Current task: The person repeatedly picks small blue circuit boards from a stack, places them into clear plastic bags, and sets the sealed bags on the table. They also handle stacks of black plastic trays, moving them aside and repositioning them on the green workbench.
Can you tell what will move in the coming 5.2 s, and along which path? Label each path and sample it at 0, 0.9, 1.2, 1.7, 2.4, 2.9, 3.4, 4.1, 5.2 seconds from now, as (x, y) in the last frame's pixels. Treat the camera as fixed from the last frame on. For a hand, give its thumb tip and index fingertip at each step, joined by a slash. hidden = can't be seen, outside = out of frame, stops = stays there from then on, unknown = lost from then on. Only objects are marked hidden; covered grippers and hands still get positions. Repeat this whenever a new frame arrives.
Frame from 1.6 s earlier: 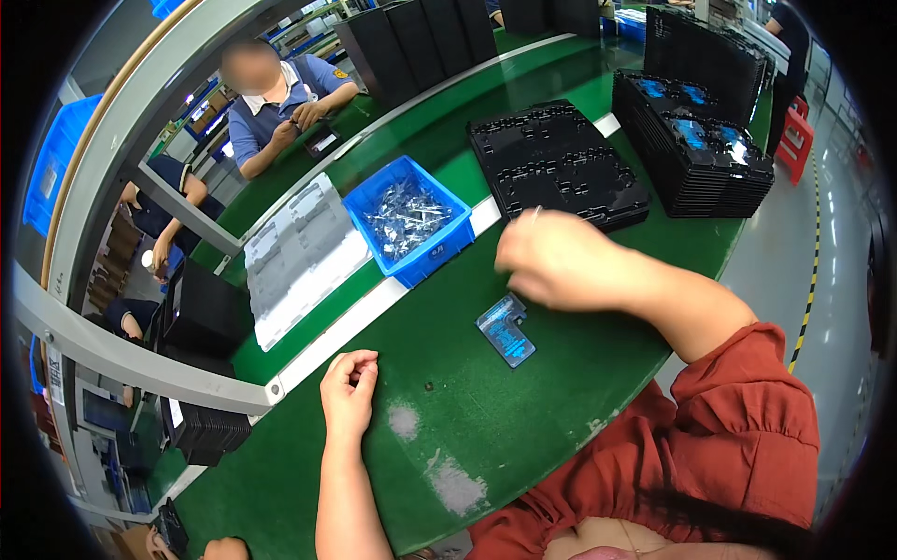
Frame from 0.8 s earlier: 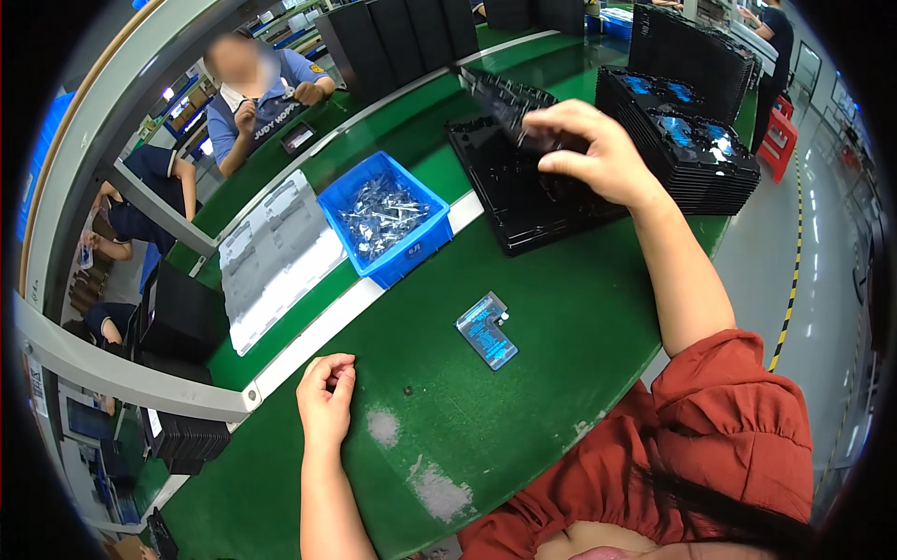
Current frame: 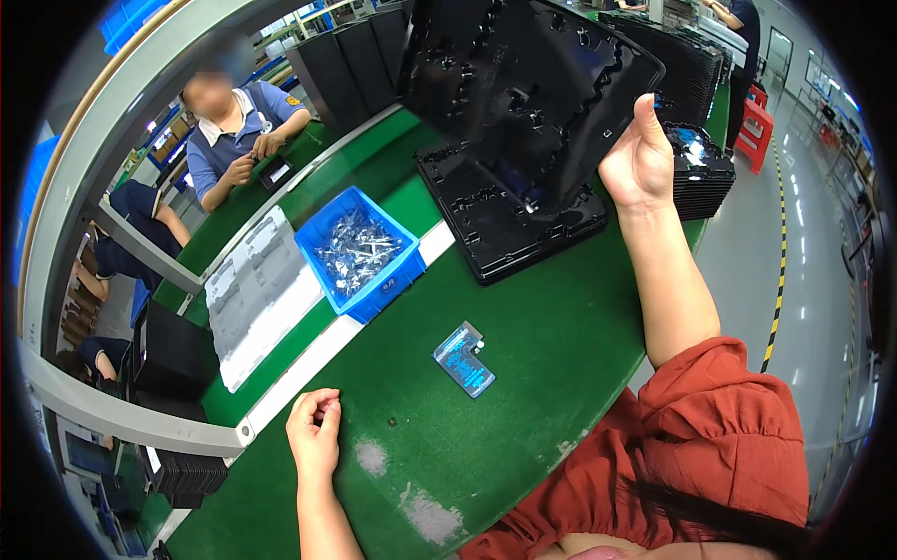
black plastic tray: (521, 95) (496, 191) (492, 203) stops
silvery anti-static bag: hidden hidden hidden hidden outside (277, 549) (317, 502) stops
silvery anti-static bag: hidden hidden hidden hidden hidden (206, 543) (206, 543) (259, 490) (349, 474)
left hand: (334, 404)/(335, 396) (327, 408)/(326, 399) (267, 419)/(266, 411) (212, 467)/(207, 461) (222, 476)/(221, 471) (262, 537)/(259, 536) (270, 442)/(264, 430) (231, 488)/(230, 482) (309, 424)/(323, 429)
right hand: (641, 95)/(619, 74) (518, 265)/(481, 233) (501, 260)/(477, 220) (513, 464)/(464, 441) (539, 494)/(494, 520) (542, 495)/(492, 520) (541, 489)/(492, 518) (524, 502)/(482, 516) (553, 557)/(553, 543)

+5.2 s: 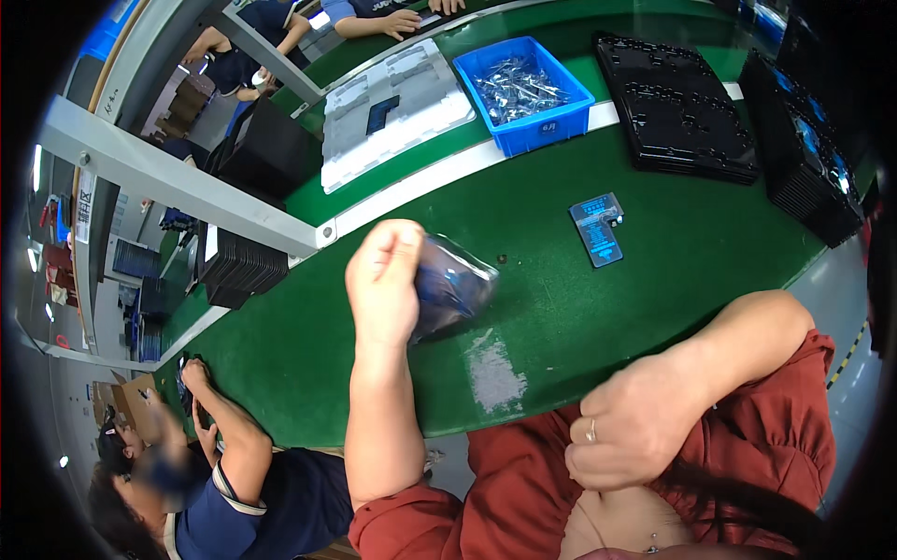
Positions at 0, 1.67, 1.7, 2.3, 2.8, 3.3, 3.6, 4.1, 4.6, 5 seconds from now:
silvery anti-static bag: (448, 287) (518, 277) (519, 268) (533, 277) (541, 299) (538, 278) (448, 256) (442, 213) stops
blue-printed L-shaped board: hidden hidden hidden hidden hidden (514, 235) (531, 174) (580, 207) stops
left hand: (415, 228)/(426, 240) (500, 275)/(501, 268) (503, 277)/(503, 272) (508, 271)/(507, 258) (517, 287)/(522, 274) (519, 268)/(514, 243) (425, 234)/(415, 215) (360, 277)/(362, 274) (366, 287)/(358, 258) (364, 305)/(360, 303)
right hand: (598, 471)/(609, 453) (513, 231)/(521, 240) (517, 225)/(526, 229) (531, 247)/(527, 232) (534, 255)/(542, 242) (520, 253)/(525, 249) (544, 143)/(544, 160) (569, 201)/(565, 179) (551, 287)/(554, 272) (544, 299)/(548, 284)

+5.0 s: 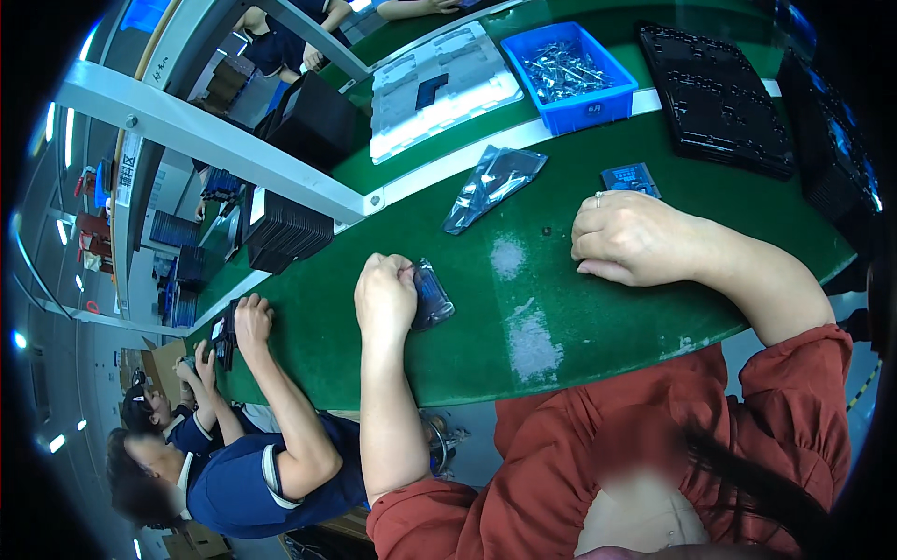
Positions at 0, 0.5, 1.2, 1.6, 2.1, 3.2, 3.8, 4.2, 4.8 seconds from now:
silvery anti-static bag: (428, 295) (555, 325) (546, 341) (539, 339) (541, 329) (532, 276) (553, 267) (551, 265) (497, 253)
blue-printed L-shaped board: hidden hidden hidden hidden hidden hidden hidden (543, 244) (586, 171)
left hand: (408, 270)/(403, 268) (549, 270)/(545, 272) (556, 278)/(559, 288) (560, 263)/(559, 278) (536, 252)/(542, 263) (488, 227)/(499, 232) (532, 253)/(533, 250) (536, 257)/(531, 250) (488, 234)/(475, 215)
right hand: (589, 272)/(593, 258) (560, 283)/(576, 267) (577, 300)/(598, 288) (566, 295)/(591, 280) (587, 331)/(626, 324) (530, 259)/(543, 271) (542, 234)/(546, 251) (556, 231)/(558, 225) (602, 137)/(606, 156)

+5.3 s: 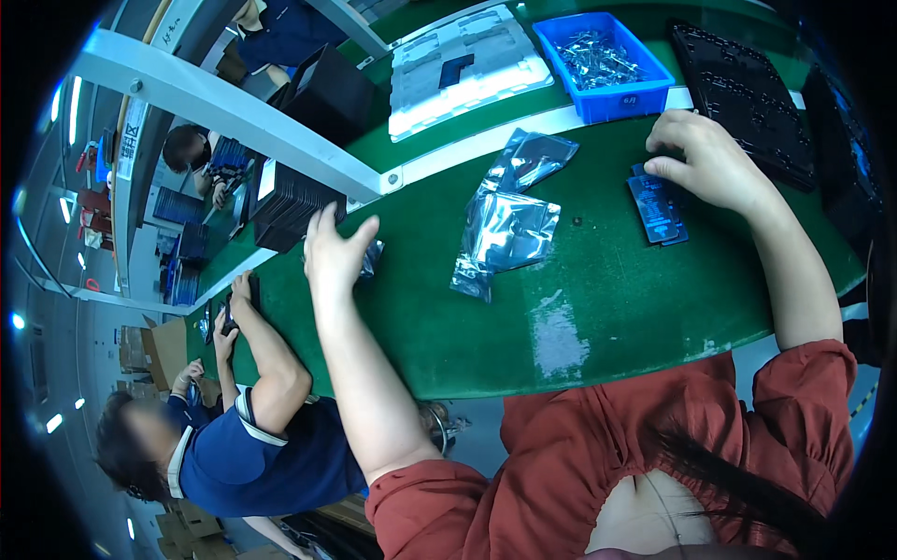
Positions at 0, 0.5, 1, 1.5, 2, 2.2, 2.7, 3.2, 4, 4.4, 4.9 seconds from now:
silvery anti-static bag: (371, 258) (386, 287) (379, 288) (359, 288) (601, 304) (601, 311) (590, 340) (565, 328) (568, 266) (582, 271) (583, 233)
left hand: (369, 223)/(330, 206) (394, 296)/(377, 277) (340, 281)/(301, 255) (327, 261)/(326, 258) (575, 248)/(565, 236) (575, 252)/(568, 251) (592, 286)/(573, 290) (547, 233)/(549, 255) (545, 211)/(541, 217) (565, 219)/(559, 222) (579, 255)/(555, 202)
right hand: (656, 166)/(663, 148) (646, 200)/(645, 179) (645, 200)/(645, 180) (627, 203)/(627, 185) (584, 263)/(590, 233) (583, 272)/(600, 258) (605, 303)/(610, 288) (649, 385)/(666, 375) (600, 264)/(597, 259) (595, 261)/(598, 247) (602, 212)/(599, 215)

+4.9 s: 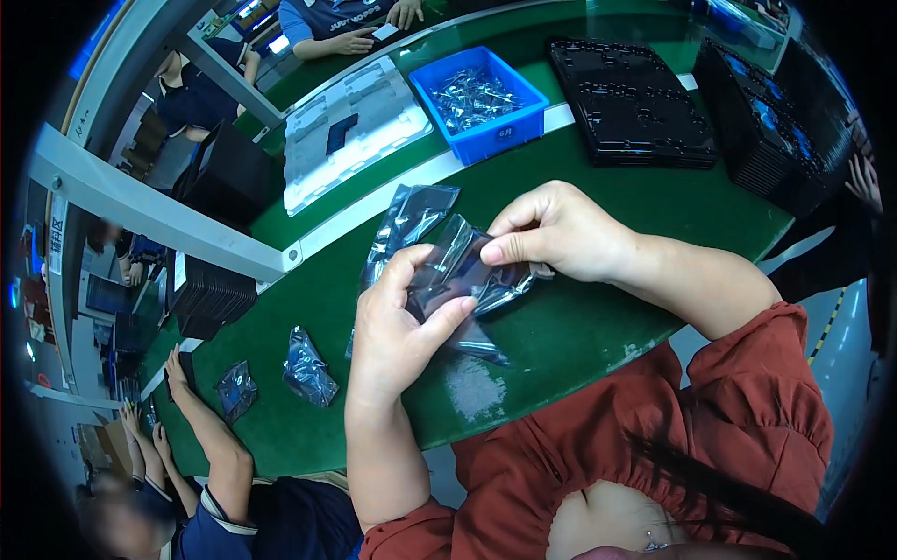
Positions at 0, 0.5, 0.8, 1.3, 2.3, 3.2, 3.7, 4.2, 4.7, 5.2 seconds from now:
silvery anti-static bag: (469, 280) (471, 282) (443, 293) (326, 265) (346, 240) stops
silvery anti-static bag: (237, 391) (237, 391) (237, 391) (237, 391) (250, 384) (509, 229) (527, 335) (527, 357) (458, 335) (466, 311)
blue-printed L-shaped board: (469, 259) (492, 231) (519, 168) (531, 222) (549, 206) stops
left hand: (471, 301)/(439, 254) (457, 307)/(433, 245) (419, 301)/(403, 240) (291, 248)/(289, 250) (234, 370)/(231, 369) (377, 241)/(329, 200) (456, 276)/(448, 280) (477, 296)/(473, 298) (410, 253)/(419, 266) (417, 244)/(423, 253)
right hand: (484, 255)/(484, 258) (493, 228)/(488, 226) (520, 140)/(513, 138) (512, 228)/(502, 203) (492, 336)/(469, 320) (499, 236)/(498, 230) (489, 306)/(483, 281) (498, 305)/(500, 288) (571, 432)/(579, 404) (482, 88)/(471, 78)

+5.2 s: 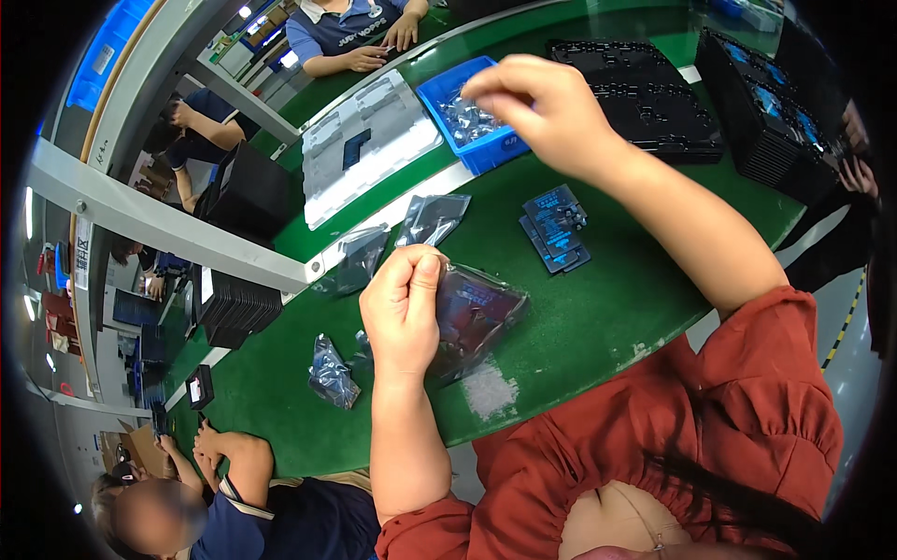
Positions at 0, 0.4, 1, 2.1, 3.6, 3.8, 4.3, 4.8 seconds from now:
silvery anti-static bag: (332, 374) (332, 374) (332, 374) hidden (441, 267) (437, 265) (506, 359) (430, 320)
silvery anti-static bag: (474, 315) (476, 312) (500, 307) (443, 363) stops
blue-printed L-shaped board: hidden hidden (489, 275) (549, 209) stops
left hand: (430, 253)/(436, 261) (435, 251)/(439, 258) (469, 260)/(463, 255) (313, 283)/(304, 272) (436, 261)/(386, 218) (398, 252)/(412, 241) (506, 318)/(497, 321) (390, 268)/(404, 281)
right hand: (483, 102)/(472, 93) (498, 267)/(489, 260) (503, 279)/(501, 266) (469, 244)/(452, 228) (493, 257)/(494, 277) (489, 263)/(490, 278) (523, 320)/(526, 302) (586, 455)/(598, 436)

